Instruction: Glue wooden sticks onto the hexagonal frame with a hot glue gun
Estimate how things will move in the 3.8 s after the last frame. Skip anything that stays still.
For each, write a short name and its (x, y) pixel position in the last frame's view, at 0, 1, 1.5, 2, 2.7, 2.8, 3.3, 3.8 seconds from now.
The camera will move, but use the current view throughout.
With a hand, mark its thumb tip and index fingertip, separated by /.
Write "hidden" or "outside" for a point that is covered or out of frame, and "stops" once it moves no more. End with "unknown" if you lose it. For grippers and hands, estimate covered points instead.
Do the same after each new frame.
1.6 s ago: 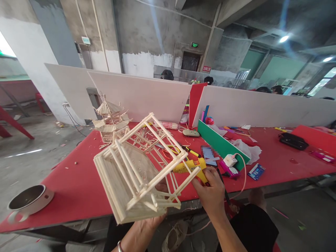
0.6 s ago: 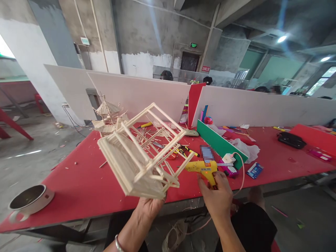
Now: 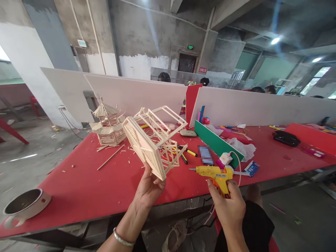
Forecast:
hexagonal wooden stick frame: (154, 141) (155, 113) (146, 117) (134, 128) (155, 124) (155, 123) (171, 128) (179, 135)
yellow hot glue gun: (217, 175) (231, 159) hidden hidden (189, 117) (191, 117) (221, 129) (235, 143)
left hand: (148, 160)/(153, 163) (147, 140)/(149, 142) (125, 147)/(128, 138) (114, 148)/(110, 139) (132, 147)/(139, 142) (133, 147)/(140, 141) (126, 153)/(132, 148) (152, 148)/(150, 145)
right hand: (210, 181)/(217, 185) (218, 167)/(232, 172) unknown

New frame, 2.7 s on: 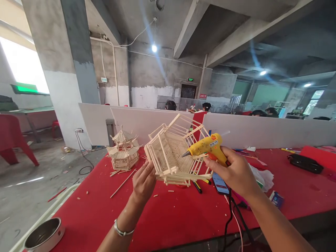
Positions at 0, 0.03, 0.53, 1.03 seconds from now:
hexagonal wooden stick frame: (176, 150) (176, 150) (194, 156) (201, 163)
yellow hot glue gun: (208, 146) (210, 147) (239, 158) (256, 173)
left hand: (156, 173)/(163, 168) (157, 172)/(164, 167) (157, 179)/(164, 175) (180, 175)/(176, 172)
right hand: (206, 159)/(210, 158) (207, 159)/(211, 159) (231, 168)/(235, 166) (248, 178)/(261, 186)

